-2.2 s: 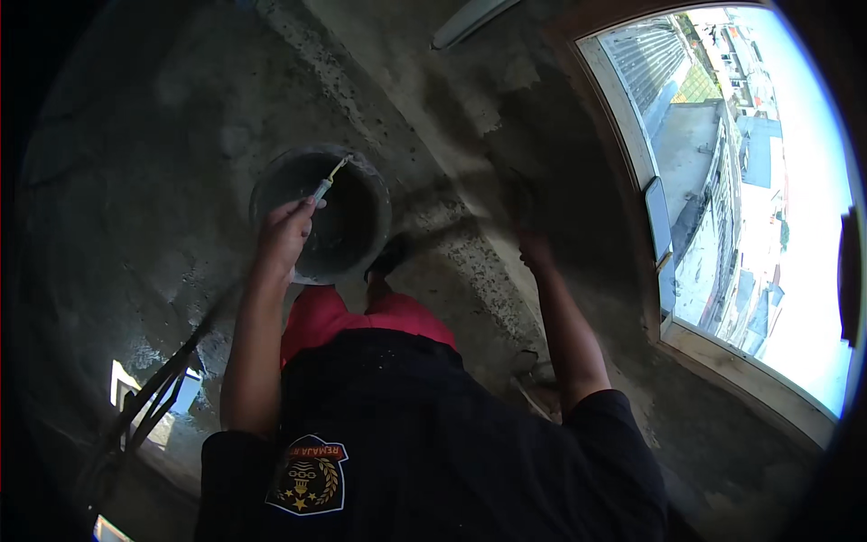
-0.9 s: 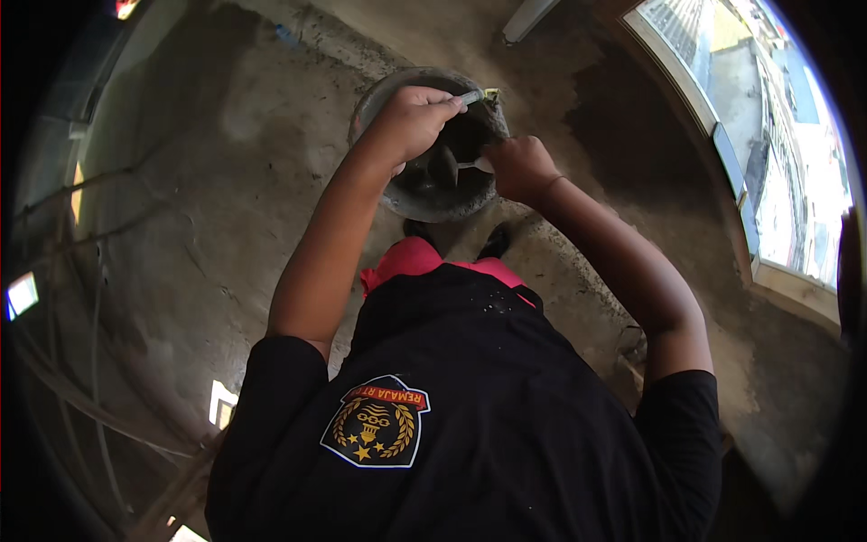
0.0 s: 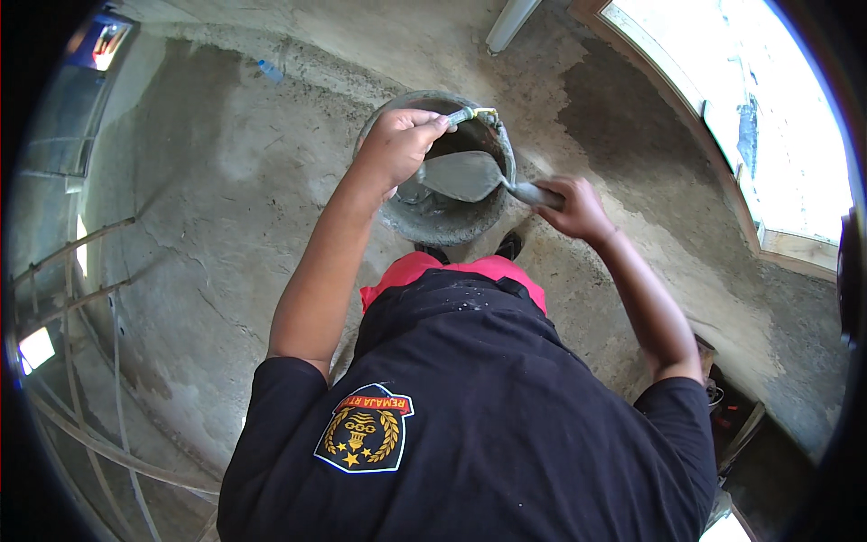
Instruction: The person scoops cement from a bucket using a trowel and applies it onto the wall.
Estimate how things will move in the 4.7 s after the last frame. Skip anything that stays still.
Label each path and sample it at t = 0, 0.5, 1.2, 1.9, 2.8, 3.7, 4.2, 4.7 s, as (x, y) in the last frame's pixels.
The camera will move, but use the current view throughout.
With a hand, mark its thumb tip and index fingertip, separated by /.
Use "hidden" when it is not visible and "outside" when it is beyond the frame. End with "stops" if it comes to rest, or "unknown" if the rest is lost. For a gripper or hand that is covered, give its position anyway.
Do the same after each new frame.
gray cement bucket: (436, 165) (452, 152) (521, 162) (559, 180) (554, 179) (532, 169) (505, 187) (503, 218)
metal trowel: (485, 182) (511, 196) (560, 203) (574, 228) (576, 218) (585, 213) (592, 214) (586, 183)
left hand: (448, 120)/(457, 130) (464, 112)/(473, 124) (520, 115)/(525, 125) (545, 133)/(549, 140) (543, 140)/(547, 146) (530, 142)/(535, 148) (510, 170)/(517, 174) (487, 214)/(493, 213)
right hand: (542, 211)/(540, 188) (560, 236)/(563, 214) (596, 248)/(600, 228) (603, 269)/(606, 253) (604, 256)/(608, 244) (606, 255)/(612, 245) (601, 245)/(605, 245) (592, 214)/(600, 216)

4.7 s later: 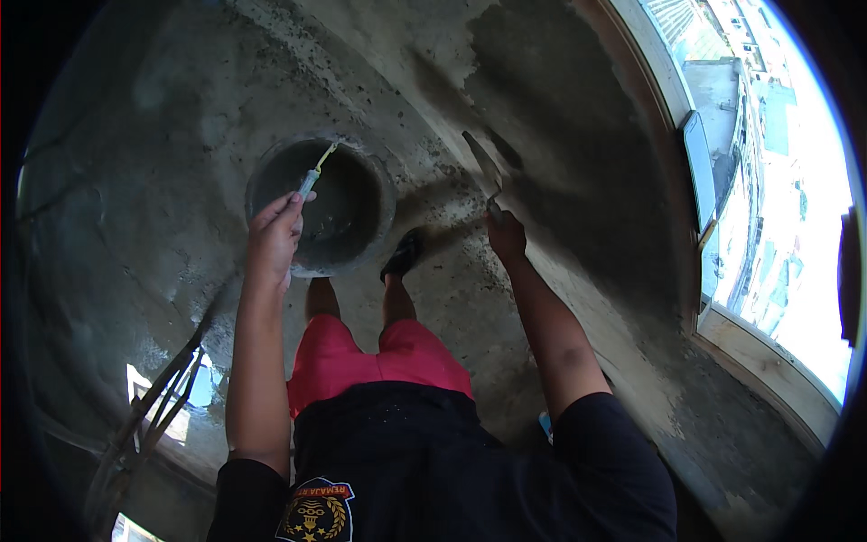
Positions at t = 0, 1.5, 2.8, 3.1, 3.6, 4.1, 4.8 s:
gray cement bucket: (322, 206) (309, 222) (316, 221) (310, 226) (311, 227) (283, 233) (266, 235)
metal trowel: (489, 176) (489, 182) (508, 158) (506, 180) (520, 187) (435, 247) (369, 198)
left hand: (298, 199)/(313, 197) (307, 225)/(322, 223) (313, 230)/(328, 230) (308, 233)/(323, 232) (313, 227)/(329, 229) (300, 193)/(319, 197) (304, 178)/(317, 187)
right hand: (485, 215)/(497, 219) (482, 211)/(497, 217) (498, 192)/(514, 193) (494, 211)/(512, 214) (500, 227)/(509, 228) (490, 278)/(502, 260) (427, 199)/(419, 190)

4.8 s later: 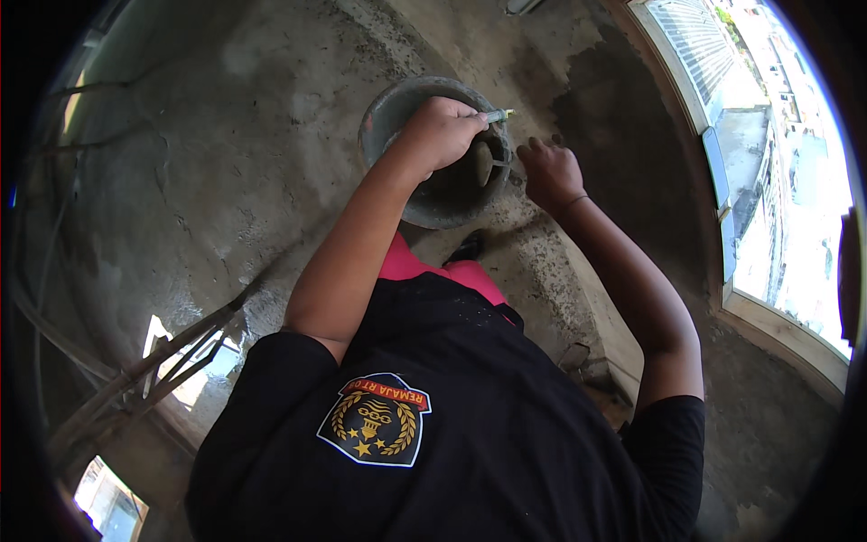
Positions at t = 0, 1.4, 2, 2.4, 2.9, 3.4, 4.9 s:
gray cement bucket: (436, 153) (470, 160) (475, 165) (488, 161) (485, 154) (463, 165) (443, 177)
metal trowel: (492, 163) (519, 212) (523, 220) (530, 220) (570, 192) (560, 176) (571, 182)
left hand: (486, 118)/(485, 130) (506, 131)/(508, 143) (509, 140)/(511, 151) (505, 145)/(507, 155) (486, 146)/(492, 152) (463, 166)/(468, 170) (445, 185)/(451, 190)
right hand: (536, 171)/(530, 163) (548, 262)/(560, 250) (546, 270)/(561, 264) (546, 270)/(560, 264) (574, 231)/(581, 230) (560, 217)/(558, 208) (566, 214)/(568, 208)

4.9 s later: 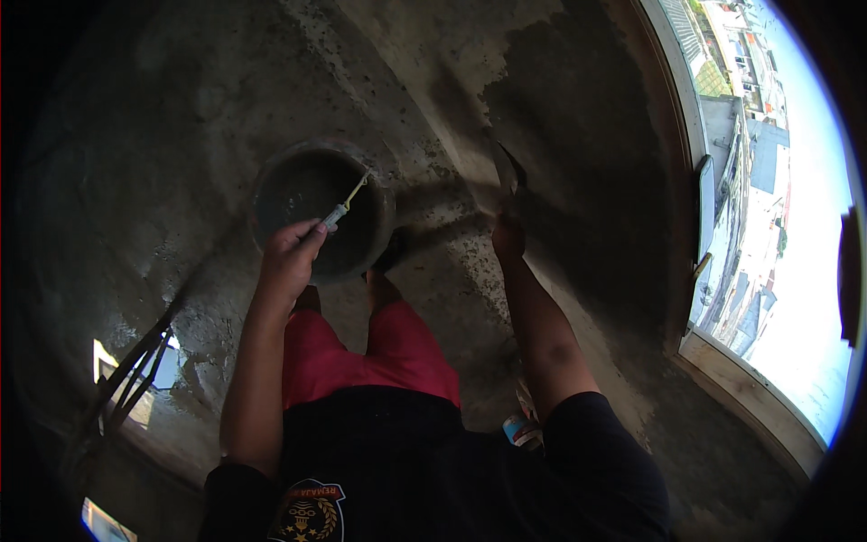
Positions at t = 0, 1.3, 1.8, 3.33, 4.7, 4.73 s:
gray cement bucket: (322, 213) (298, 215) (306, 214) (317, 215) (294, 215) (293, 216)
metal trowel: (507, 180) (487, 180) (497, 182) (520, 192) (379, 205) (376, 205)
left hand: (324, 225)/(335, 228) (307, 230)/(319, 234) (310, 228)/(321, 232) (321, 230)/(333, 236) (363, 154)/(365, 162) (366, 151)/(368, 158)
right hand: (499, 218)/(502, 211) (485, 220)/(494, 209) (492, 226)/(504, 227) (506, 224)/(517, 218) (441, 224)/(439, 206) (435, 216)/(430, 199)

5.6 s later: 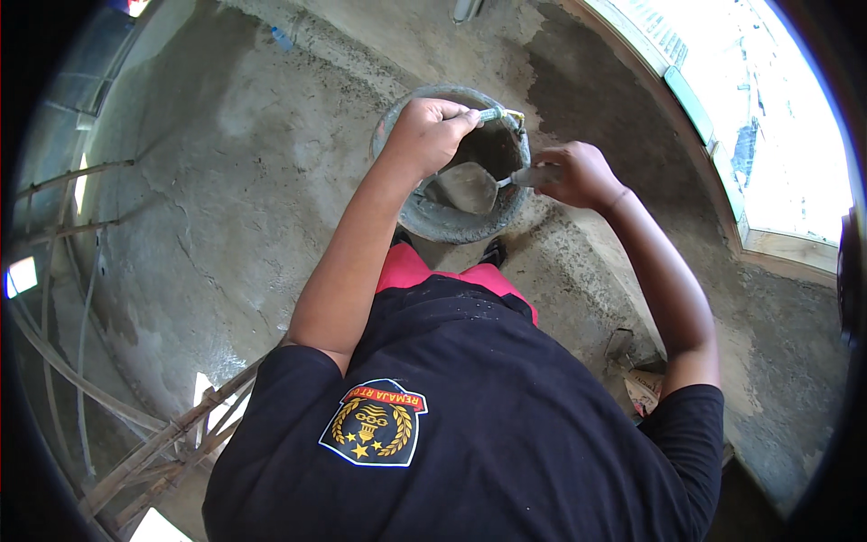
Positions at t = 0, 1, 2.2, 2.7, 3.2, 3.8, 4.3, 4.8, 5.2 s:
gray cement bucket: (451, 163) (487, 164) (486, 176) (474, 174) (452, 187) (462, 183) (454, 186) (444, 194) (442, 196)
metal trowel: (485, 184) (532, 211) (537, 213) (570, 185) (569, 168) (572, 180) (574, 162) (571, 161) (548, 173)
left hand: (477, 114)/(479, 123) (494, 121)/(498, 130) (494, 153)/(500, 162) (471, 166)/(478, 168) (450, 183)/(456, 185) (456, 186)/(463, 189) (456, 190)/(462, 192) (447, 197)/(455, 200) unknown
right hand: (545, 188)/(542, 168) (565, 250)/(573, 239) (564, 252)/(572, 249) (578, 221)/(582, 224) (570, 198)/(581, 204) (566, 205)/(577, 217) (573, 185)/(578, 191) (566, 188)/(577, 186) (555, 199)/(569, 205)

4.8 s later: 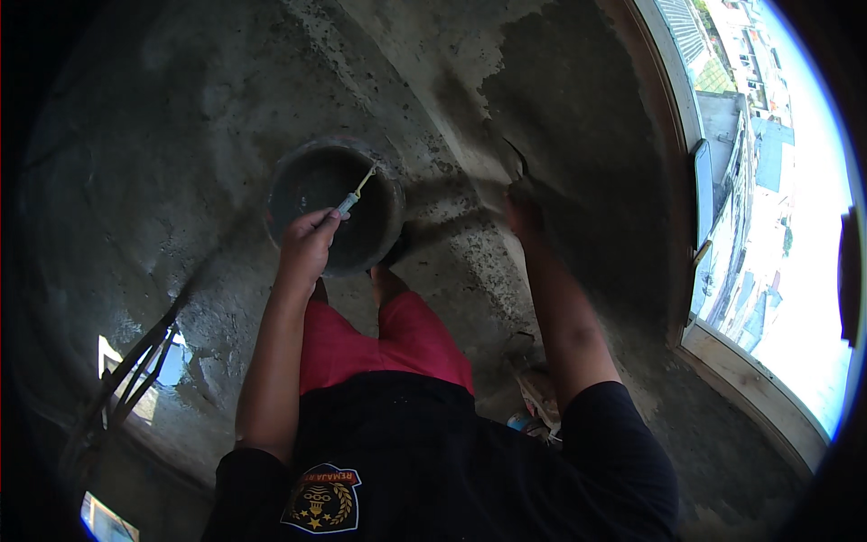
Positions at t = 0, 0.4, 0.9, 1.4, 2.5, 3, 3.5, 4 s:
gray cement bucket: (335, 206) (331, 209) (327, 213) (333, 204) (313, 216) (280, 190) (298, 204) (307, 228)
metal trowel: (515, 167) (482, 176) (510, 186) (508, 157) (512, 225) (390, 211) (330, 214) (335, 219)
right hand: (499, 198)/(513, 195) (482, 210)/(497, 217) (498, 219)/(509, 222) (502, 178)/(508, 187) (505, 262)/(515, 260) (458, 255)/(463, 234) (393, 221)/(393, 218) (405, 243)/(402, 215)

